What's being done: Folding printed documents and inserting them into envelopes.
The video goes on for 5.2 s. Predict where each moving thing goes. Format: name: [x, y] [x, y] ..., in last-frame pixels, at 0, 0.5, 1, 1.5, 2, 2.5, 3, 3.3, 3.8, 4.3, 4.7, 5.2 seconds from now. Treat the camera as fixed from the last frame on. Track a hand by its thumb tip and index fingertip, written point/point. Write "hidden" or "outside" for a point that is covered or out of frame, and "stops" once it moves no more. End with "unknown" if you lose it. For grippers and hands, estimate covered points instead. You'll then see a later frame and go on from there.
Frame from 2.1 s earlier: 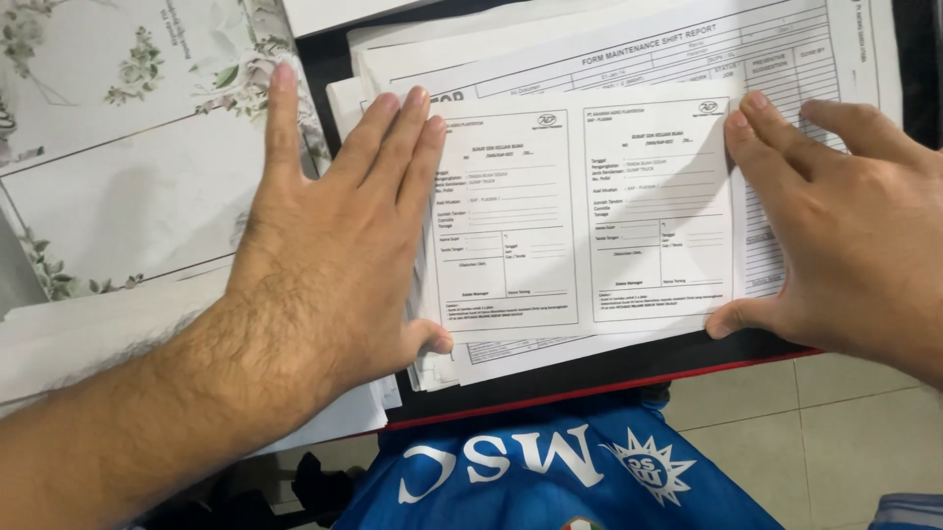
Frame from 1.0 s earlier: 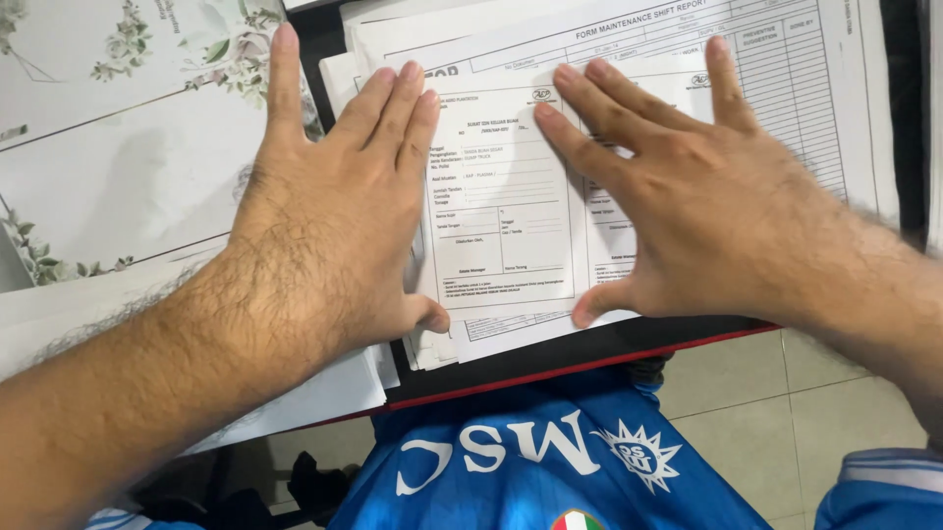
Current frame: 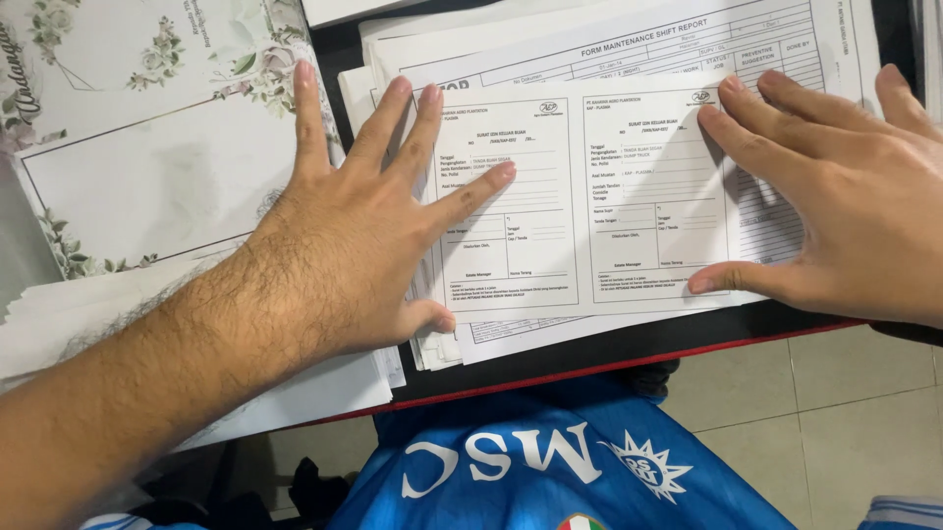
white printed permit form sheet: [581, 197] [580, 195] [580, 180] [568, 154] [554, 143] [548, 140] [553, 138] [554, 138] [550, 139] [565, 147] stops
left hand: [451, 341]/[514, 168] [486, 287]/[521, 169] [471, 156]/[469, 22] [490, 213]/[512, 156] [508, 223]/[559, 214] [488, 241]/[558, 219] [513, 262]/[566, 242] [517, 264]/[566, 242] [530, 281]/[561, 245] [493, 252]/[508, 224] [490, 253]/[503, 225] [476, 255]/[508, 225]
right hand: [695, 296]/[704, 105] [689, 280]/[705, 101] [702, 208]/[745, 31] [726, 160]/[741, 133] [690, 227]/[683, 191] [674, 255]/[665, 195] [673, 257]/[662, 200] [676, 261]/[662, 198] [676, 260]/[647, 234] stops

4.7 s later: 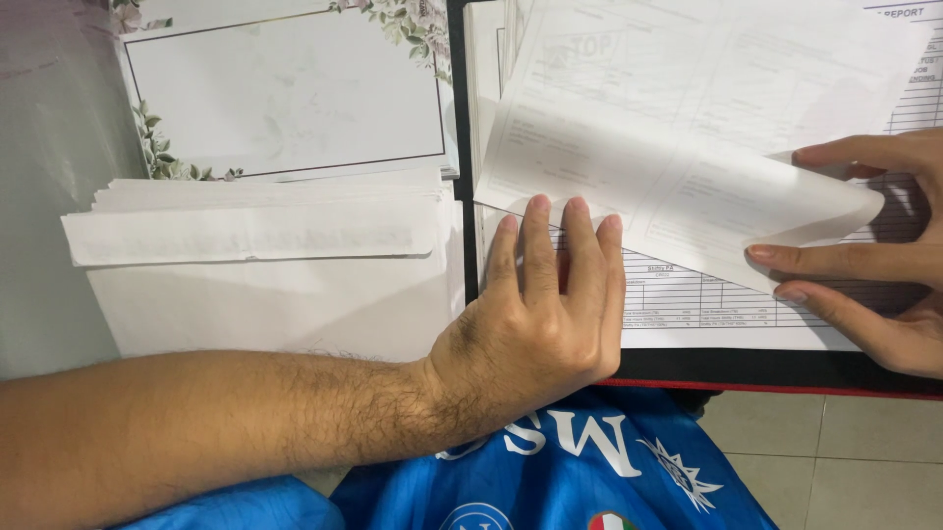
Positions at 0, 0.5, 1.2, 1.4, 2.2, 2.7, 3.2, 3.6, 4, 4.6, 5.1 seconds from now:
white printed permit form sheet: [695, 140] [698, 140] [678, 136] [676, 133] [677, 127] [682, 126] [680, 125] stops
left hand: [591, 245]/[612, 217] [574, 243]/[619, 217] [579, 290]/[657, 250] [580, 288]/[663, 253] [591, 325]/[653, 241] [585, 320]/[648, 237] [588, 328]/[653, 238] [590, 331]/[658, 248] [599, 335]/[659, 251] stops
right hand: [790, 289]/[756, 247] [786, 289]/[757, 249] [784, 283]/[704, 219] [792, 281]/[703, 224] [750, 287]/[640, 206] [779, 263]/[640, 210] [787, 305]/[648, 211] [748, 319]/[677, 218] [787, 295]/[712, 218] [830, 326]/[704, 253] [865, 348]/[793, 291]

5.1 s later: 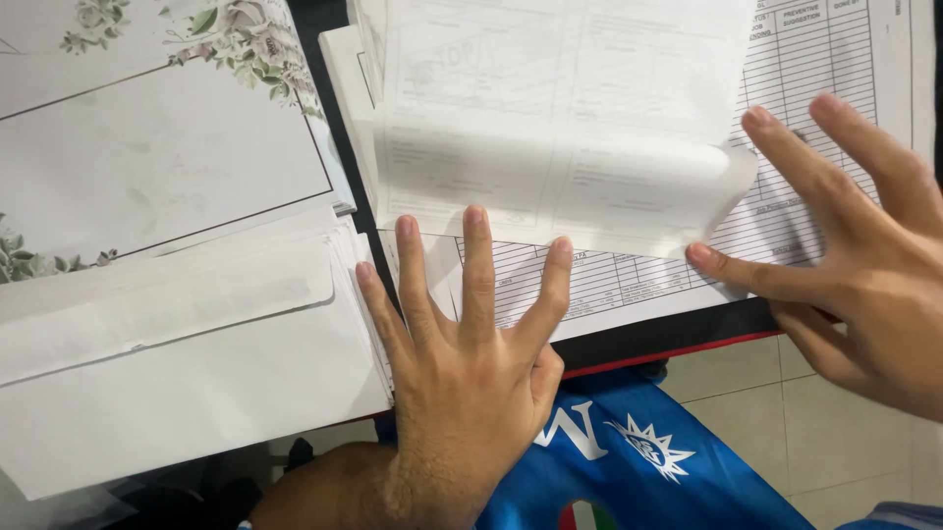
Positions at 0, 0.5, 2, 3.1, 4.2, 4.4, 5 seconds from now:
left hand: [539, 334]/[565, 241] [567, 333]/[569, 242] [534, 328]/[555, 239] [535, 323]/[567, 239] [534, 322]/[567, 236] [533, 326]/[565, 241] [531, 331]/[559, 242]
right hand: [775, 293]/[701, 255] [573, 384]/[526, 240] [582, 274]/[525, 181] [689, 239]/[648, 138] [630, 255]/[569, 149] [588, 252]/[518, 149] [614, 215]/[558, 109]

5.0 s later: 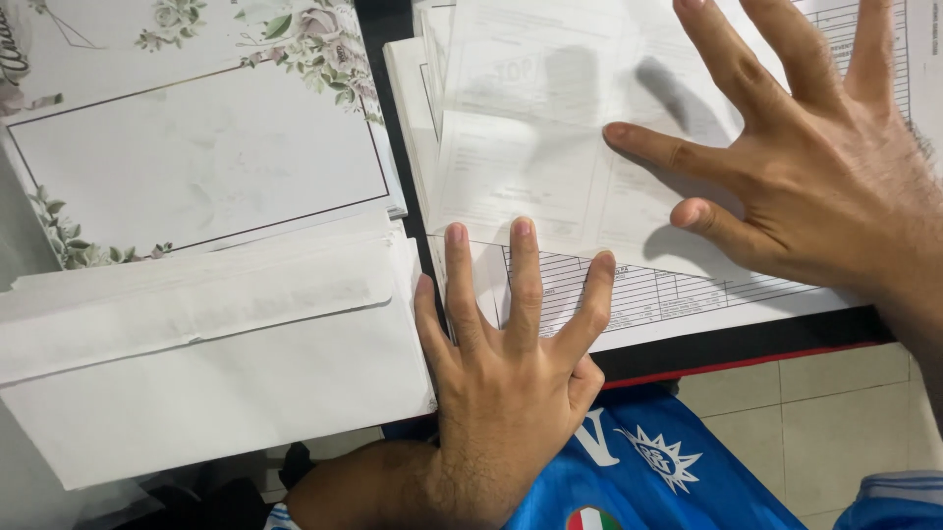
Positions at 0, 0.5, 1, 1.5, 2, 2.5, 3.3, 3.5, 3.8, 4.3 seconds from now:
white printed permit form sheet: [613, 130] [605, 127] [597, 132] [595, 132] [603, 135] [606, 133] [633, 143] [629, 150] [630, 132] [873, 159]
left hand: [567, 339]/[606, 253] [565, 336]/[602, 252] [564, 340]/[596, 255] [562, 336]/[594, 255] [561, 340]/[592, 256] [565, 339]/[607, 251] [604, 318]/[615, 211] [574, 240]/[616, 214] [602, 214]/[617, 217] [941, 98]/outside
right hand: [668, 228]/[607, 123] [651, 241]/[590, 128] [546, 234]/[484, 111] [551, 239]/[503, 113] [499, 212]/[452, 99] [744, 247]/[712, 141] [856, 209]/[829, 179] [891, 206]/[847, 192] [933, 198]/[870, 181] outside

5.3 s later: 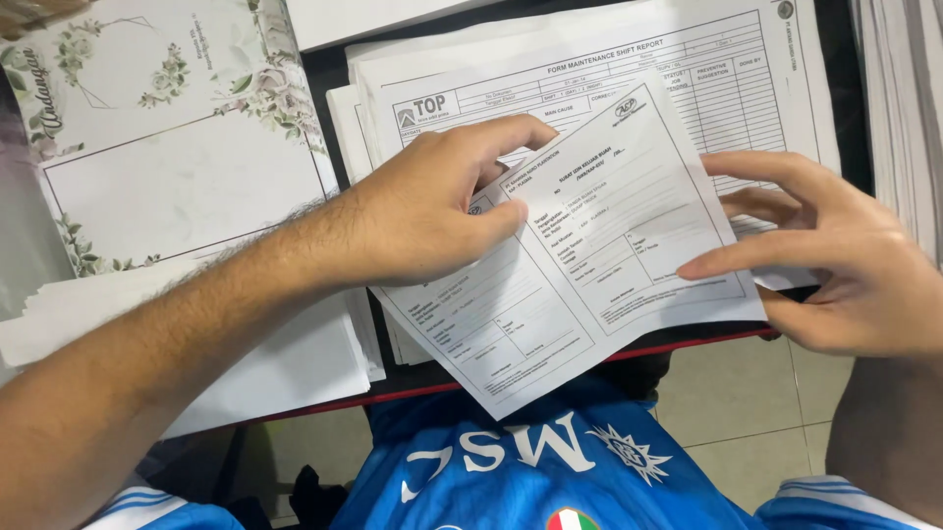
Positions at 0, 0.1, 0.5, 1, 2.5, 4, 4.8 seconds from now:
white printed permit form sheet: [567, 247] [561, 257] [565, 263] [571, 249] [577, 245] [567, 192] [565, 186]
left hand: [528, 207]/[571, 153] [529, 211]/[576, 166] [593, 230]/[596, 185] [541, 256]/[620, 147] [546, 252]/[642, 166] [466, 181]/[511, 141] [483, 185]/[493, 168]
right hand: [738, 276]/[696, 271] [714, 297]/[683, 286] [676, 221]/[672, 206] [666, 195]/[672, 153] [676, 191]/[679, 169] [692, 158]/[668, 143] [650, 214]/[651, 163]

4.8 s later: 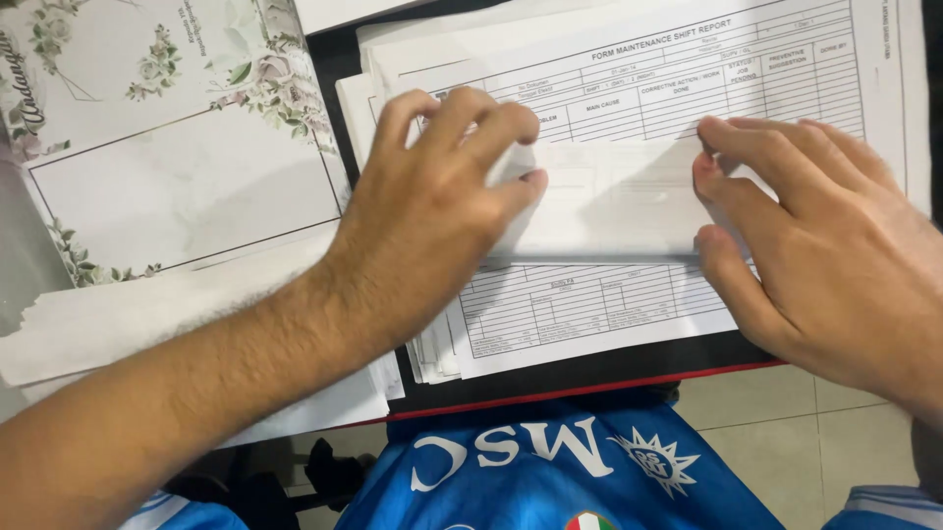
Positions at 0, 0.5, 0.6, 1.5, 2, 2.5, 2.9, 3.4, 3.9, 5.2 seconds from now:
white printed permit form sheet: [607, 199] [600, 199] [600, 200] [590, 206] [567, 205] [582, 203] [599, 200] [596, 197] [605, 199] [611, 199]
left hand: [514, 195]/[526, 177] [471, 291]/[523, 190] [463, 285]/[523, 191] [463, 237]/[517, 183] [467, 234]/[504, 169] [481, 214]/[498, 154] [449, 253]/[515, 192] [457, 246]/[511, 192] [425, 265]/[524, 191] [432, 251]/[501, 214]
right hand: [706, 234]/[708, 172] [668, 249]/[708, 172] [656, 245]/[703, 175] [483, 262]/[682, 284] [466, 261]/[658, 244] [590, 257]/[736, 218] [671, 268]/[711, 158] [759, 256]/[762, 153] [539, 348]/[533, 235] [579, 272]/[559, 172]

